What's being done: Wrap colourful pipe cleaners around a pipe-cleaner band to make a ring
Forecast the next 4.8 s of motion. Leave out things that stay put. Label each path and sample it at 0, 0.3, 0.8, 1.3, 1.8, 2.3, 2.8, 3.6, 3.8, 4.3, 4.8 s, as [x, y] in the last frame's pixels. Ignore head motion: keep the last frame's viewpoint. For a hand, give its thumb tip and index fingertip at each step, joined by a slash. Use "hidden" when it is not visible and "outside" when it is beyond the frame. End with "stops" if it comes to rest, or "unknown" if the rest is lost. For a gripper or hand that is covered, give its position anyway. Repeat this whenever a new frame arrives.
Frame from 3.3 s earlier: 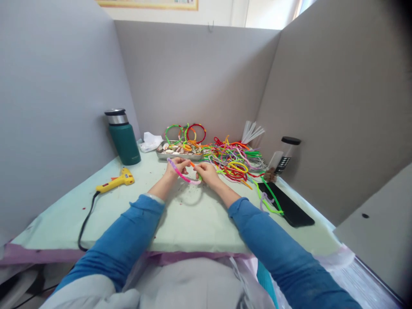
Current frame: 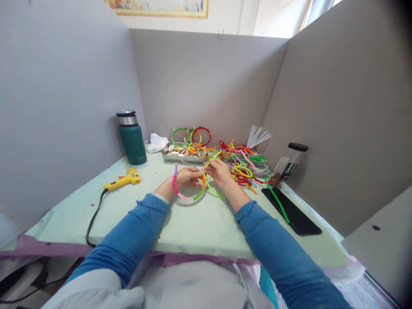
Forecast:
multicoloured pipe-cleaner ring band: [190, 185] [188, 187] [177, 173] [173, 169] [178, 173] [178, 173] [186, 178] [190, 184] [191, 184] [199, 182] [205, 173]
lime green pipe cleaner: [206, 174] [203, 172] [188, 163] [185, 160] [205, 162] [206, 164] [229, 164] [231, 165] [232, 165] [237, 165] [238, 180]
left hand: [205, 173]/[204, 177] [204, 172]/[203, 175] [189, 159]/[189, 160] [187, 157]/[187, 158] [188, 156]/[193, 160] [188, 156]/[193, 160] [199, 168]/[199, 168] [204, 176]/[202, 174] [203, 174]/[202, 173] [188, 163]/[186, 162] [205, 163]/[206, 168]
right hand: [209, 159]/[212, 162] [207, 160]/[208, 163] [198, 180]/[199, 185] [196, 183]/[197, 187] [195, 182]/[195, 186] [194, 190]/[196, 194] [203, 168]/[204, 172] [203, 168]/[205, 173] [203, 168]/[205, 173] [207, 162]/[211, 167] [209, 160]/[209, 162]

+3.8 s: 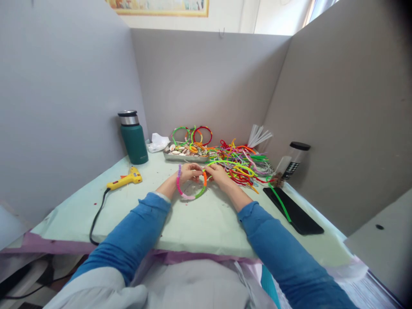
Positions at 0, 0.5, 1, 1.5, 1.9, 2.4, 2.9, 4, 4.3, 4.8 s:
multicoloured pipe-cleaner ring band: [192, 183] [200, 181] [206, 172] [205, 165] [206, 166] [205, 164] stops
lime green pipe cleaner: [233, 164] [238, 164] [239, 179] [242, 182] [242, 184] [241, 187] [242, 185] [241, 180] [240, 179] [241, 172]
left hand: [205, 174]/[203, 172] [189, 163]/[187, 162] [206, 163]/[208, 168] [207, 166]/[210, 161] [209, 166]/[207, 165] [208, 165]/[206, 166] [206, 165]/[204, 165] stops
right hand: [204, 167]/[206, 172] [209, 161]/[212, 166] [210, 159]/[210, 161] [209, 161]/[209, 161] [208, 162]/[208, 162] [209, 163]/[208, 165] [208, 164]/[207, 165] [209, 163]/[209, 165] [209, 163]/[209, 164] [206, 164]/[211, 169]

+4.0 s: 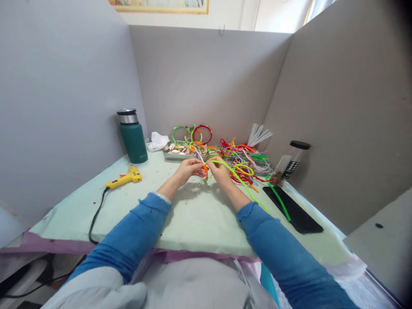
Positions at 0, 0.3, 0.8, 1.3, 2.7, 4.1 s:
lime green pipe cleaner: [240, 179] [240, 178] [241, 171] [235, 166] [214, 215] [226, 214]
right hand: [208, 162]/[209, 164] [208, 162]/[208, 163] [206, 163]/[210, 168] [205, 163]/[209, 169] [208, 169]/[202, 164] [203, 166]/[201, 167]

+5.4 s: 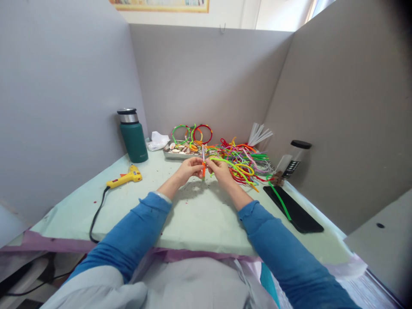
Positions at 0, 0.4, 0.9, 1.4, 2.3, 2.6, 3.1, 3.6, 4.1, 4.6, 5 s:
multicoloured pipe-cleaner ring band: [203, 164] [202, 165] [202, 166] [203, 166] [203, 167] [202, 167] [202, 167] [198, 165] [195, 165] stops
lime green pipe cleaner: [236, 167] [237, 167] [237, 165] [238, 168] [238, 165] [238, 168] [234, 158] [220, 145] [199, 146] [193, 149] [191, 155]

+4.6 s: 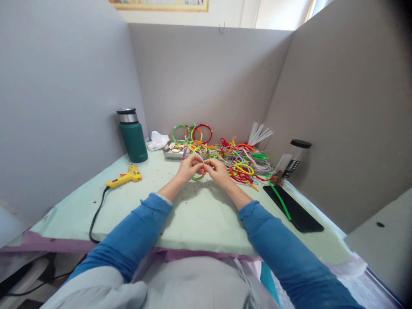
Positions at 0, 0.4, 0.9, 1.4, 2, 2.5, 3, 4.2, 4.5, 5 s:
multicoloured pipe-cleaner ring band: [195, 165] [194, 165] [194, 165] [200, 162] [206, 163] [201, 162] stops
lime green pipe cleaner: [193, 149] [190, 154] [192, 158] [198, 162] [203, 168] [192, 177] [181, 167] [179, 165] [182, 164] [183, 167]
left hand: [205, 164]/[201, 162] [205, 165]/[203, 165] [206, 165]/[205, 167] [202, 166]/[200, 169] [209, 168]/[212, 174] [206, 161]/[206, 165] [206, 170]/[202, 170] [203, 164]/[198, 168] [200, 160]/[195, 165] [203, 163]/[199, 167]
right hand: [205, 165]/[202, 166] [205, 165]/[202, 166] [205, 165]/[202, 165] [209, 159]/[209, 161] [217, 157]/[215, 158] [210, 161]/[208, 164] [204, 168]/[202, 169] stops

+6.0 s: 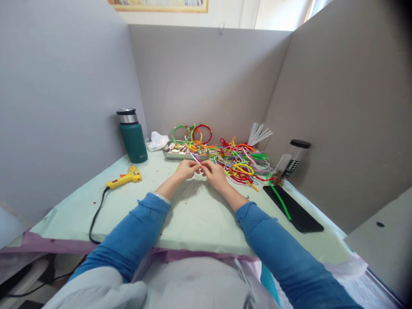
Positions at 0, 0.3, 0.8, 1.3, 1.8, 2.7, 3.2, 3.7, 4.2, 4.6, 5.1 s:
lime green pipe cleaner: [183, 167] [182, 167] [178, 167] [176, 166] [176, 163] [175, 160] [179, 161] [181, 161] [184, 159] [183, 153] [186, 143]
left hand: [202, 166]/[200, 172] [199, 168]/[199, 172] [197, 170]/[197, 174] [197, 171]/[196, 173] [194, 172]/[195, 173] [200, 168]/[201, 167] [199, 165]/[201, 163] [198, 166]/[198, 165] [194, 161]/[193, 162] [191, 156]/[191, 153] [201, 161]/[202, 161]
right hand: [202, 167]/[200, 166] [202, 168]/[199, 167] [201, 170]/[199, 168] [201, 171]/[198, 172] [201, 173]/[198, 173] [203, 171]/[203, 172] [206, 170]/[205, 170] [208, 171]/[206, 170] [214, 165]/[212, 164] [214, 163]/[214, 163] [217, 160]/[219, 161]

